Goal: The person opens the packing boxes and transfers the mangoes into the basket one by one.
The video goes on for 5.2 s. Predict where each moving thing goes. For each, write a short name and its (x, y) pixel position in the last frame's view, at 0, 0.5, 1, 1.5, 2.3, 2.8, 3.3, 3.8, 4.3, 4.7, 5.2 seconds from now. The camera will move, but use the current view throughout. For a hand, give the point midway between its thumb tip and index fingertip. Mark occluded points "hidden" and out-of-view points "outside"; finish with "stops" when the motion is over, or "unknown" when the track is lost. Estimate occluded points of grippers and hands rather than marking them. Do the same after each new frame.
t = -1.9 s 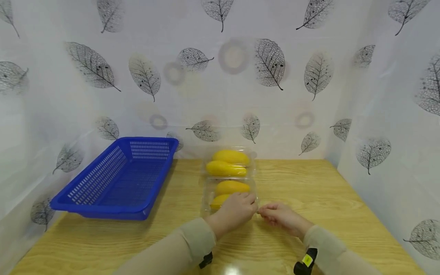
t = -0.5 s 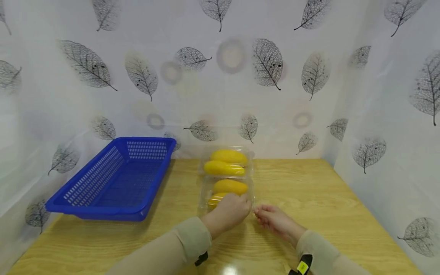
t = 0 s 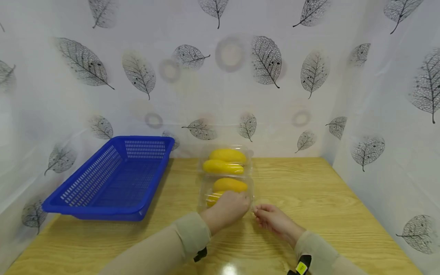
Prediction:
yellow mango: (215, 199) (215, 199) (215, 199) (215, 199) (215, 199) (215, 199) (229, 207) (229, 207) stops
right hand: (252, 212) (253, 214) (252, 215) (253, 215) (255, 217) (255, 216) (257, 203) (254, 201) stops

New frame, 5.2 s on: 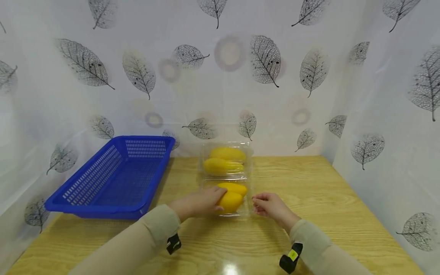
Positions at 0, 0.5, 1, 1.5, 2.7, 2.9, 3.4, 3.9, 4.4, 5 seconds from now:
yellow mango: (226, 201) (226, 199) (225, 199) (225, 201) (223, 202) (222, 201) (220, 201) (217, 198) (211, 194) (202, 190)
left hand: (226, 200) (225, 198) (225, 200) (225, 201) (223, 201) (222, 201) (220, 201) (216, 198) (211, 194) (201, 190)

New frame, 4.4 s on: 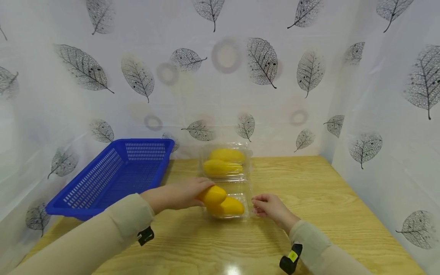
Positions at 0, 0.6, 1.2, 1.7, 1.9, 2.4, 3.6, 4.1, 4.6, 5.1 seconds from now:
yellow mango: (210, 195) (202, 191) (191, 189) (181, 188) (178, 187) (163, 186) (133, 181) (125, 179) (125, 173) (126, 167)
left hand: (210, 196) (200, 191) (190, 191) (180, 189) (176, 188) (162, 187) (132, 183) (124, 180) (123, 175) (124, 168)

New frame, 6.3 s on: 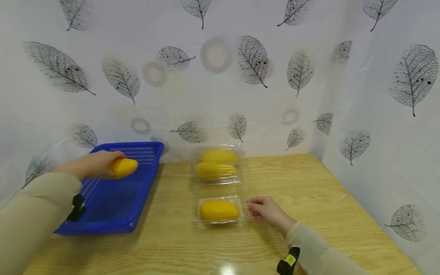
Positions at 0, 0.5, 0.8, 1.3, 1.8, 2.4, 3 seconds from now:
yellow mango: (123, 167) (125, 167) (128, 167) (131, 166) (131, 166) (132, 170) (138, 168)
left hand: (121, 168) (123, 167) (125, 167) (130, 166) (129, 167) (128, 171) (133, 168)

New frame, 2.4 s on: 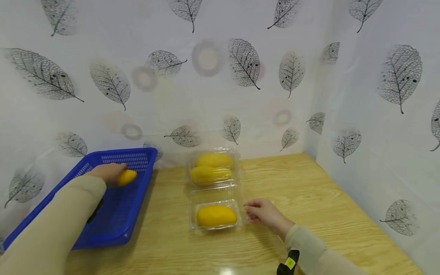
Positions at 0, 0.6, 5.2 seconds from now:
left hand: (120, 179) (126, 176) (113, 187)

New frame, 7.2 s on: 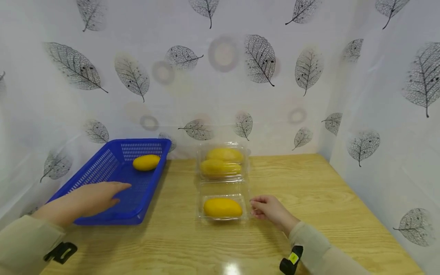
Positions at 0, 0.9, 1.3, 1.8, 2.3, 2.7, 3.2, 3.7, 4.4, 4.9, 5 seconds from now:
left hand: (124, 196) (152, 192) (166, 191) (189, 193) (202, 198) (213, 201) (219, 206) (227, 206) stops

